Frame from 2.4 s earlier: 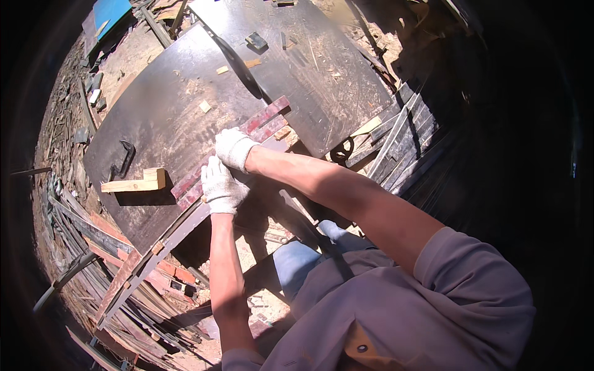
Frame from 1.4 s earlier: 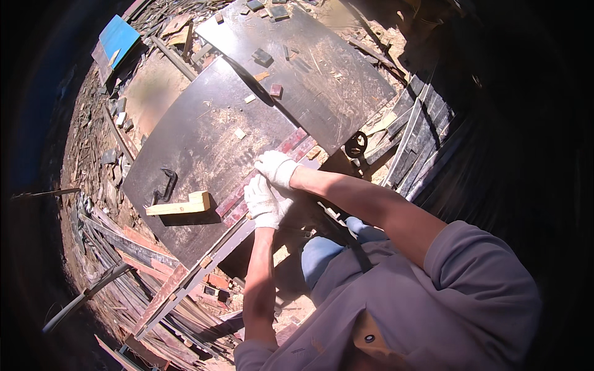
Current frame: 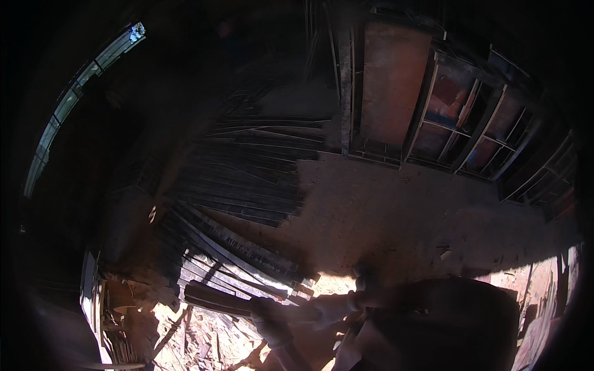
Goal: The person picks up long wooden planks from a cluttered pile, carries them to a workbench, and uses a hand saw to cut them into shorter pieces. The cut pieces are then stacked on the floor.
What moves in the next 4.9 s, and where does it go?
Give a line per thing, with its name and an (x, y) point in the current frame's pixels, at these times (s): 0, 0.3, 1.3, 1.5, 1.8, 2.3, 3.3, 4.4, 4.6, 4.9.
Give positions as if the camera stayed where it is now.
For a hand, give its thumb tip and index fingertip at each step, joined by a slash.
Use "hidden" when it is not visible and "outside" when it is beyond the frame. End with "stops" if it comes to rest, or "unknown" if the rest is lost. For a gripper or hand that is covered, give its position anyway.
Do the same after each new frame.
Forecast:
bundle of short reddish wooden strips: (243, 306) (300, 195) (298, 81) (298, 73) (304, 75) (304, 77) hidden hidden hidden hidden
left hand: (255, 311)/(259, 299) (300, 198)/(304, 193) (303, 77)/(303, 80) (300, 69)/(304, 72) (305, 71)/(307, 75) (305, 76)/(307, 79) (326, 90)/(328, 93) (322, 140)/(326, 147) (335, 151)/(340, 157) (349, 172)/(352, 173)
right hand: (310, 327)/(294, 310) (347, 231)/(337, 220) (307, 96)/(314, 93) (307, 82)/(313, 82) (308, 76)/(314, 79) (304, 75)/(308, 78) (319, 100)/(322, 102) (292, 129)/(293, 129) (275, 153)/(276, 153) (272, 183)/(272, 183)

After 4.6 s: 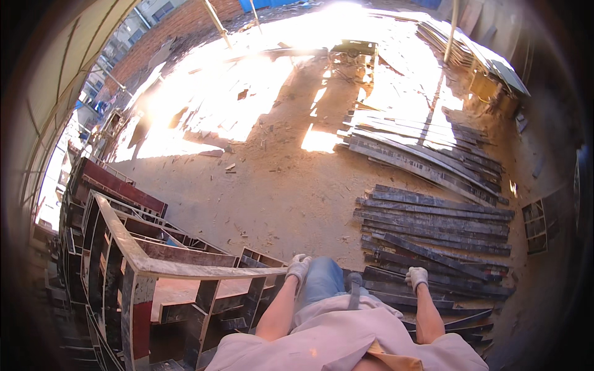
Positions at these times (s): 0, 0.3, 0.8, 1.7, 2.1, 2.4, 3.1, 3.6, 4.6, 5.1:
L-shaped pale wooden block: hidden hidden hidden (291, 43) (277, 53) (266, 60) (223, 100) (222, 106) (195, 94) (162, 118)
black metal C-clamp: hidden hidden hidden (296, 43) (296, 43) (291, 43) (303, 55) (306, 56) (236, 72) (210, 91)
left hand: (312, 256)/(306, 255) (295, 244)/(290, 250) (276, 150)/(274, 154) (264, 68)/(262, 69) (274, 56)/(272, 49) (265, 65)/(265, 68) (228, 105)/(230, 105) (226, 110)/(229, 110) (195, 102)/(197, 98) (164, 123)/(166, 124)
right hand: (409, 271)/(407, 272) (395, 189)/(395, 192) (365, 166)/(369, 171) (294, 52)/(303, 43) (290, 52)/(289, 51) (291, 46)/(292, 41) (301, 55)/(305, 54) (300, 60)/(305, 55) (234, 70)/(236, 71) (232, 100)/(238, 99)

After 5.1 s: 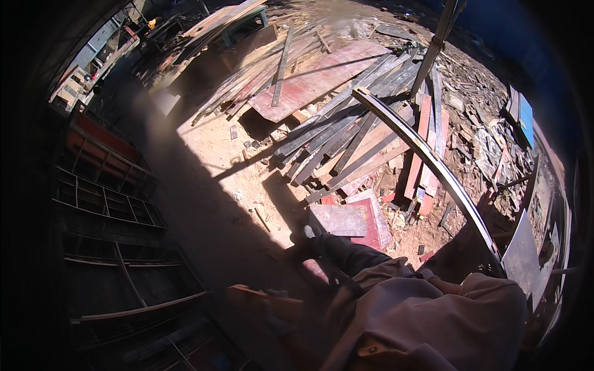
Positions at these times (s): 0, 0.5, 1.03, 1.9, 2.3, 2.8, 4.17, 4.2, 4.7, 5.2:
L-shaped pale wooden block: (265, 299) (190, 222) (185, 153) (187, 93) (213, 102) (265, 215) (489, 233) (490, 225) (494, 242) (492, 234)
black metal C-clamp: (391, 215) (318, 180) (291, 142) (240, 177) (244, 157) (267, 262) (454, 316) (452, 321) (485, 348) (461, 347)
left hand: (263, 300)/(264, 290) (199, 220)/(205, 222) (186, 150)/(186, 154) (193, 102)/(194, 101) (213, 109)/(220, 107) (243, 218)/(266, 231) (488, 256)/(492, 243) (487, 249)/(491, 238) (489, 246)/(489, 242) (484, 233)/(489, 231)
right hand: (409, 276)/(416, 277) (317, 183)/(322, 189) (284, 138)/(287, 143) (238, 171)/(238, 182) (242, 158)/(240, 159) (260, 268)/(267, 261) (445, 320)/(440, 322) (446, 324)/(441, 325) (486, 332)/(482, 329) (463, 340)/(455, 340)

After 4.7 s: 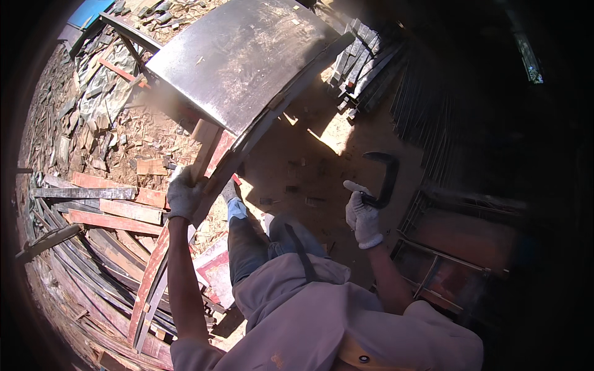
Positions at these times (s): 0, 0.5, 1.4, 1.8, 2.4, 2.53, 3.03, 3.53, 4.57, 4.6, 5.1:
L-shaped pale wooden block: (198, 160) (186, 164) (244, 118) (249, 111) (245, 109) (248, 107) stops
black metal C-clamp: (385, 178) (364, 188) (331, 83) (261, 75) stops
left hand: (206, 179)/(199, 172) (189, 192)/(183, 177) (238, 135)/(233, 126) (238, 130)/(237, 120) (241, 125)/(229, 123) (243, 121)/(231, 121) (245, 120)/(234, 118) stops
right hand: (356, 193)/(347, 187) (355, 197)/(351, 198) (326, 106)/(331, 103) (276, 88)/(283, 76) (270, 88)/(279, 78) stops

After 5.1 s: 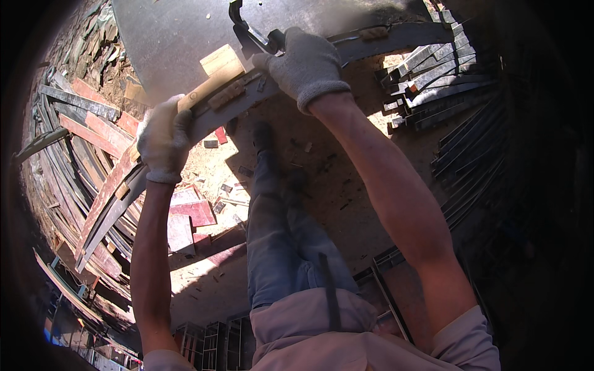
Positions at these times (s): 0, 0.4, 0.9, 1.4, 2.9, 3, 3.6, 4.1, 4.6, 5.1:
L-shaped pale wooden block: (211, 82) (211, 82) (212, 84) (211, 85) (214, 89) (216, 92) (221, 97) (220, 99) (219, 100) (210, 101)
black metal C-clamp: (251, 34) (251, 34) (230, 36) (188, 133) (189, 166) (191, 166) (199, 169) (200, 171) (200, 173) (193, 165)
left hand: (185, 108)/(180, 97) (184, 109)/(180, 97) (190, 110)/(183, 98) (174, 108)/(161, 84) (174, 118)/(179, 109) (179, 119)/(183, 112) (180, 124)/(185, 119) (178, 126)/(182, 122) (178, 128)/(182, 125) (187, 127)/(186, 127)
right hand: (254, 60)/(283, 49) (254, 61)/(283, 49) (268, 56)/(268, 70) (213, 139)/(206, 165) (204, 172)/(213, 172) (204, 173)/(212, 173) (233, 192)/(229, 191) (230, 202)/(235, 191) (234, 211)/(239, 196) (223, 202)/(243, 181)

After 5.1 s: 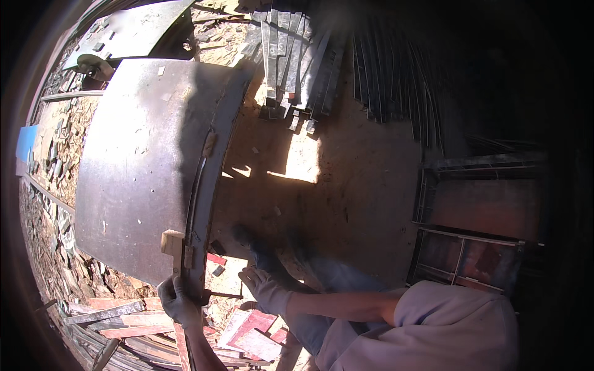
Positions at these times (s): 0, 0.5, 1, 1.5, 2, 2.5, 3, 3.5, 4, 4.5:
black metal C-clamp: (201, 296) (199, 290) (202, 287) (202, 281) (204, 284) (201, 290) hidden hidden hidden hidden
left hand: (177, 279)/(177, 279) (180, 277)/(179, 278) (181, 272)/(180, 269) (178, 269)/(177, 264) (183, 276)/(186, 276) (180, 276)/(182, 275) (282, 241)/(278, 241) (336, 162)/(330, 162) (427, 127)/(421, 124) (425, 118)/(419, 115)
right hand: (239, 302)/(241, 279) (227, 289)/(222, 298) (217, 296)/(217, 283) (217, 272)/(213, 274) (219, 275)/(217, 286) (213, 280)/(217, 297) (359, 230)/(354, 235) (400, 263)/(400, 268) (440, 196)/(440, 200) (439, 146)/(439, 150)

